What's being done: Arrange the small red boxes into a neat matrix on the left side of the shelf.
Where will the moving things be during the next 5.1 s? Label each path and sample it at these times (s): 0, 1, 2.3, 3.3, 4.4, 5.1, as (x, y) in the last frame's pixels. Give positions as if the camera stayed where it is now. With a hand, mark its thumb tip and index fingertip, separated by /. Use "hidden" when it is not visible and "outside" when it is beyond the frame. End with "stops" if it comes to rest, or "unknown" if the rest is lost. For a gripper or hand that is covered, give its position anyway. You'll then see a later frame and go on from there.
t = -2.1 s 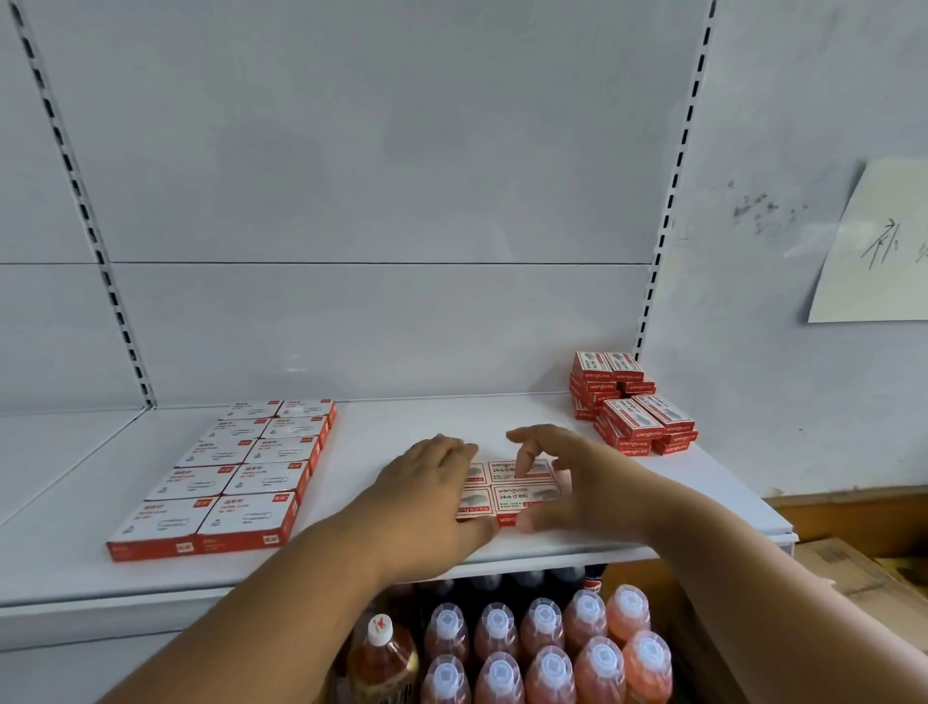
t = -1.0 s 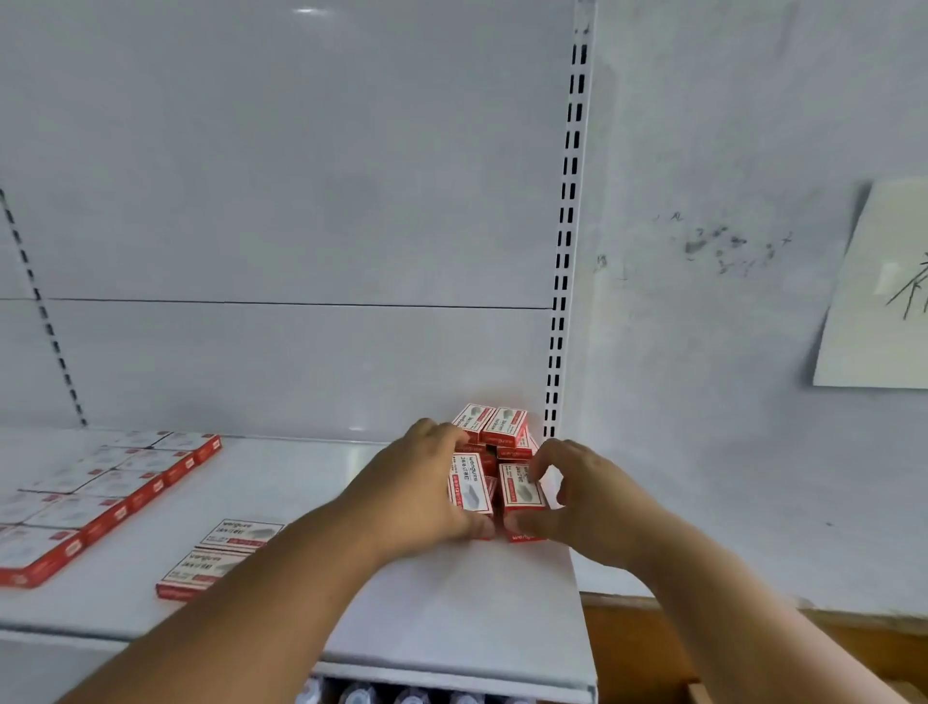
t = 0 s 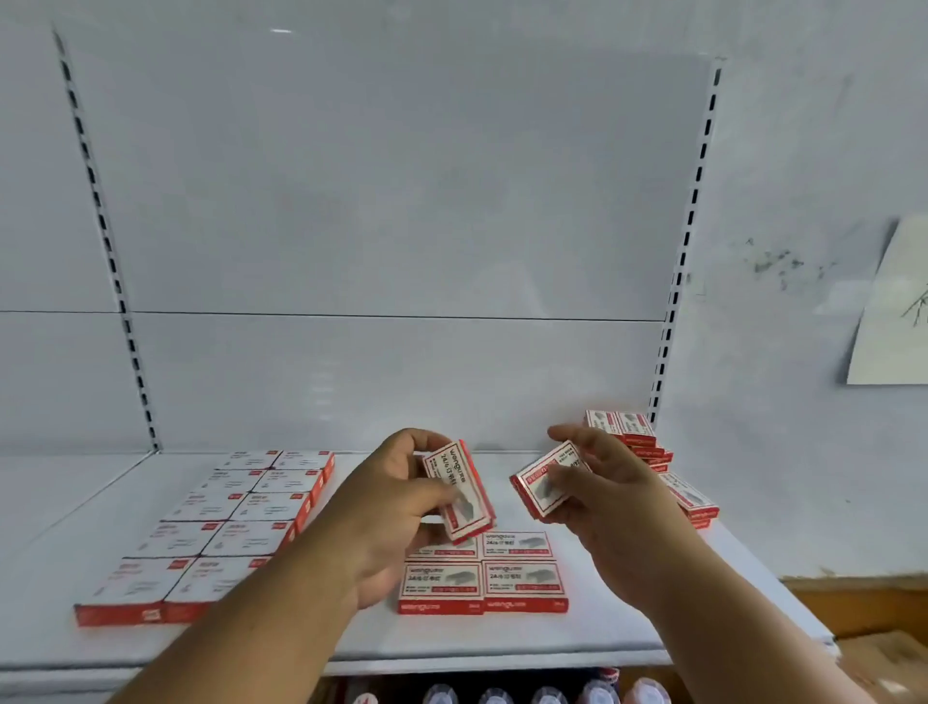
small red staple box: (460, 491) (454, 518) hidden hidden (448, 518) (448, 518)
small red staple box: (550, 479) (495, 517) hidden hidden (511, 518) (511, 518)
small red staple box: (633, 498) (633, 498) (635, 499) (589, 440) (459, 495) (452, 495)
small red staple box: (687, 495) (687, 495) (676, 497) (674, 431) (500, 494) (504, 495)
left hand: (455, 500)/(461, 454) (445, 504)/(429, 510) (639, 480)/(614, 480) (582, 450)/(595, 428) (431, 483)/(456, 481) (459, 462)/(470, 447)
right hand: (547, 476)/(542, 435) (499, 499)/(504, 506) (667, 493)/(682, 477) (671, 441)/(655, 417) (497, 483)/(512, 482) (565, 461)/(541, 459)

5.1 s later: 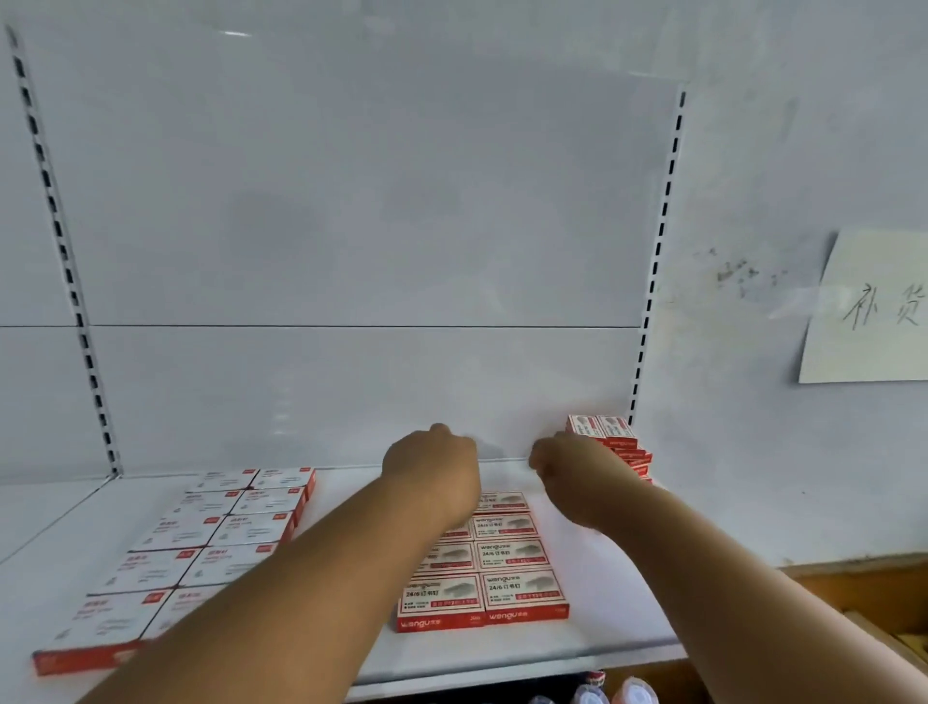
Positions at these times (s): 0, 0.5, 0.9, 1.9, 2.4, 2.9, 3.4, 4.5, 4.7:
small red staple box: hidden (638, 508) (630, 494) (500, 439) (441, 451) (448, 478) (446, 487) hidden hidden
small red staple box: (660, 506) (659, 505) (669, 501) (583, 439) (507, 451) (494, 475) (486, 481) hidden hidden
left hand: (454, 471)/(462, 456) (646, 512)/(617, 485) (637, 513)/(610, 482) (482, 421)/(497, 431) (427, 431)/(439, 425) (430, 457)/(431, 465) (428, 474)/(437, 485) (590, 426)/(576, 436) (575, 410)/(568, 396)
right hand: (556, 465)/(531, 465) (658, 510)/(655, 482) (672, 516)/(649, 475) (582, 448)/(567, 426) (509, 453)/(502, 440) (505, 475)/(493, 461) (501, 474)/(489, 465) (615, 445)/(608, 400) (614, 435)/(607, 380)

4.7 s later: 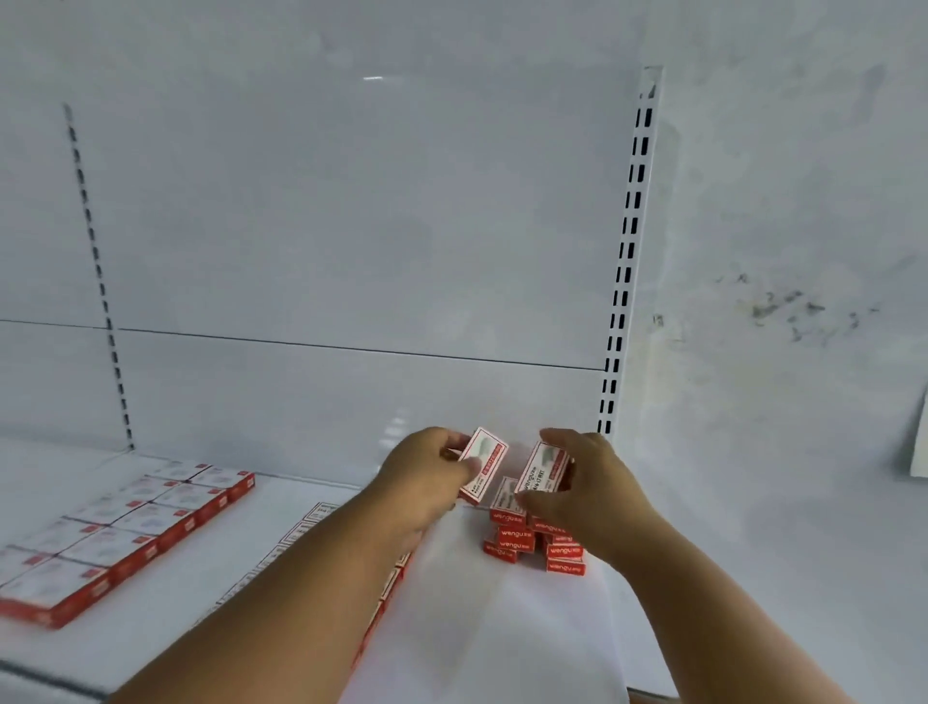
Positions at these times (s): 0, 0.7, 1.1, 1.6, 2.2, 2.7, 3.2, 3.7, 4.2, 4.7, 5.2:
small red staple box: (480, 463) (318, 531) (217, 603) (217, 617) (220, 624) stops
small red staple box: (541, 473) (423, 502) (328, 613) (318, 632) (323, 639) stops
small red staple box: hidden hidden (504, 497) (504, 497) (504, 497) (504, 497) (514, 498) (464, 482) (289, 530) (272, 576) (270, 580)
small red staple box: hidden hidden (541, 506) (541, 506) (541, 506) (541, 506) (554, 501) (542, 460) (385, 535) (342, 585) (331, 589)
left hand: (475, 459)/(479, 442) (310, 550)/(317, 492) (206, 559)/(237, 554) (225, 639)/(261, 574) (243, 601)/(265, 564) (430, 529)/(451, 521) (511, 495)/(483, 483) (436, 478)/(455, 466) (274, 500)/(301, 508) (264, 555)/(285, 557) (269, 560)/(287, 551)
right hand: (518, 498)/(540, 429) (370, 536)/(421, 458) (333, 573)/(352, 595) (277, 670)/(283, 627) (313, 616)/(307, 584) (511, 540)/(508, 515) (536, 527)/(549, 458) (515, 473)/(544, 437) (384, 512)/(399, 518) (348, 571)/(342, 580) (326, 584)/(318, 583)

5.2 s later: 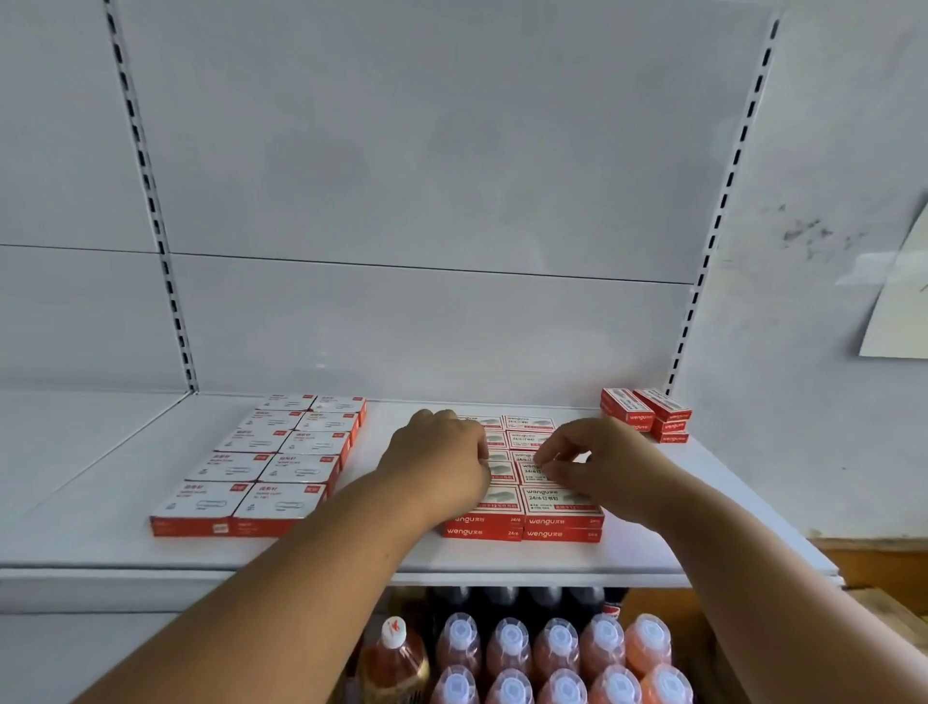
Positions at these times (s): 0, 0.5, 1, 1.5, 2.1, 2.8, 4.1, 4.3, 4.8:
small red staple box: (497, 467) hidden hidden hidden hidden (478, 475) stops
small red staple box: (626, 402) (626, 402) (629, 402) (624, 374) (566, 344) (502, 380) hidden hidden hidden
small red staple box: (663, 404) (671, 401) (677, 399) (684, 376) (650, 336) (588, 385) hidden hidden hidden
left hand: (489, 453)/(486, 448) (584, 441)/(588, 426) (649, 413)/(627, 367) (657, 403)/(634, 341) (577, 357)/(577, 299) (492, 376)/(506, 351) (564, 415)/(574, 405) (595, 403)/(607, 389) (645, 437)/(622, 387)
right hand: (544, 465)/(536, 465) (627, 412)/(613, 414) (679, 423)/(658, 378) (678, 408)/(661, 357) (635, 351)/(644, 295) (594, 392)/(592, 383) (633, 400)/(633, 393) (668, 409)/(667, 387) (669, 440)/(642, 387)

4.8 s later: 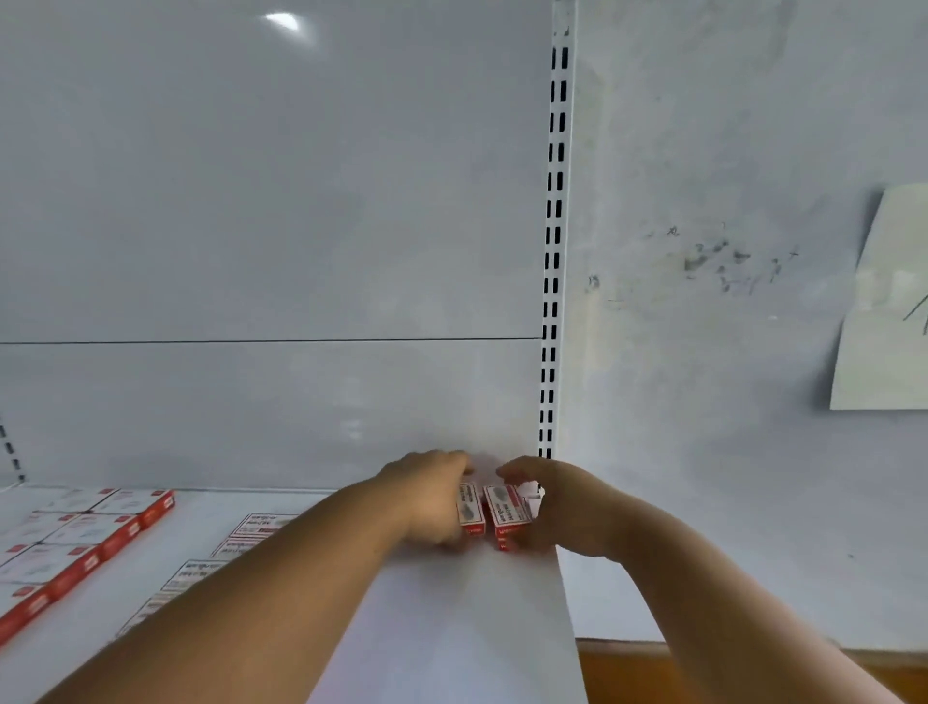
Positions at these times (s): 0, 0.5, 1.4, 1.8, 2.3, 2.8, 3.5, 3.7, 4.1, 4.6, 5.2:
small red staple box: (470, 505) (394, 426) (240, 512) (262, 532) hidden hidden hidden hidden (255, 535) stops
small red staple box: (506, 505) (476, 438) (326, 518) (316, 535) (326, 538) stops
small red staple box: (455, 527) (455, 527) (455, 527) (455, 527) (455, 527) (465, 520) (395, 468) (332, 451) (216, 448) (237, 478) (274, 514)
small red staple box: (515, 531) (515, 531) (515, 531) (515, 531) (513, 527) (511, 522) (481, 462) (433, 458) (349, 460) (314, 481) (309, 515)
left hand: (471, 544)/(473, 469) (415, 472)/(408, 387) (207, 502)/(205, 481) (225, 533)/(230, 532) (312, 496)/(323, 482) (452, 532)/(471, 464) (414, 488)/(399, 438) (332, 449)/(334, 428) (221, 449)/(226, 426) (219, 467)/(239, 428) (260, 500)/(286, 495)
right hand: (502, 549)/(494, 470) (454, 487)/(463, 415) (334, 520)/(326, 500) (328, 526)/(330, 530) (404, 485)/(400, 484) (515, 529)/(505, 473) (475, 482)/(464, 443) (427, 432)/(414, 442) (346, 465)/(344, 450) (335, 474)/(326, 459) (334, 502)/(325, 507)

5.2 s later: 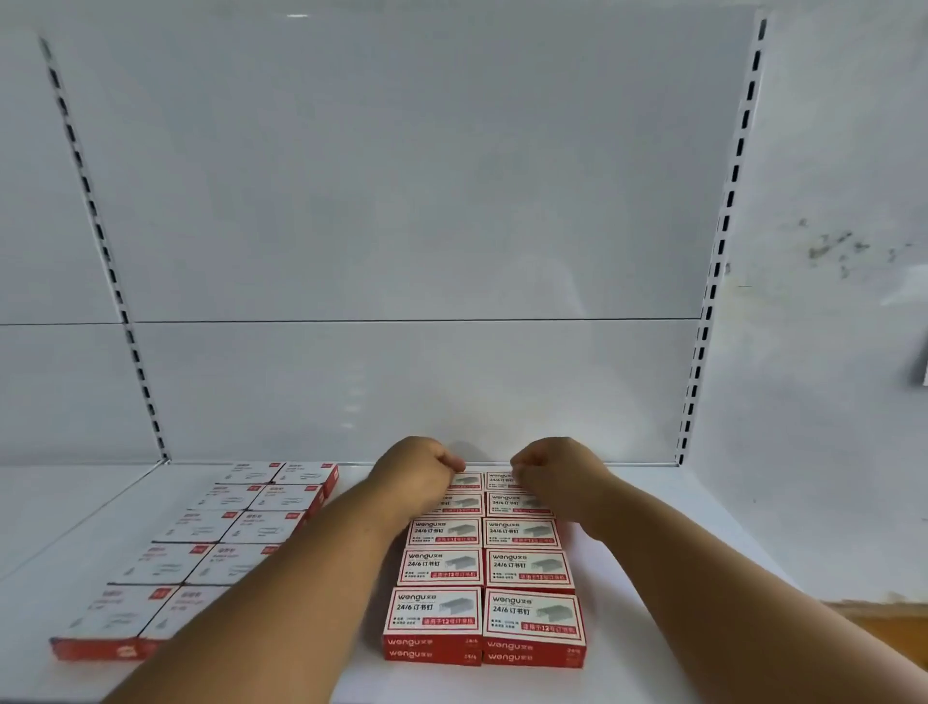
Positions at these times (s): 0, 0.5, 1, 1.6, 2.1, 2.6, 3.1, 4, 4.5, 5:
small red staple box: (435, 613) (435, 613) (440, 609) (454, 598) (460, 600) (444, 602) stops
small red staple box: (534, 617) (534, 617) (534, 611) (535, 595) stops
left hand: (450, 468)/(467, 464) (425, 444)/(455, 473) (453, 649)/(451, 570) (459, 635)/(459, 559) (456, 623)/(466, 561) (421, 615)/(424, 569) (413, 594)/(408, 550) (428, 496)/(405, 521) (430, 473)/(408, 500) (425, 465)/(409, 484)
right hand: (520, 469)/(509, 474) (535, 442)/(521, 470) (527, 666)/(534, 601) (519, 641)/(530, 591) (522, 638)/(530, 592) (535, 639)/(541, 600) (551, 596)/(556, 553) (539, 499)/(563, 547) (538, 481)/(556, 513) (541, 466)/(562, 491)

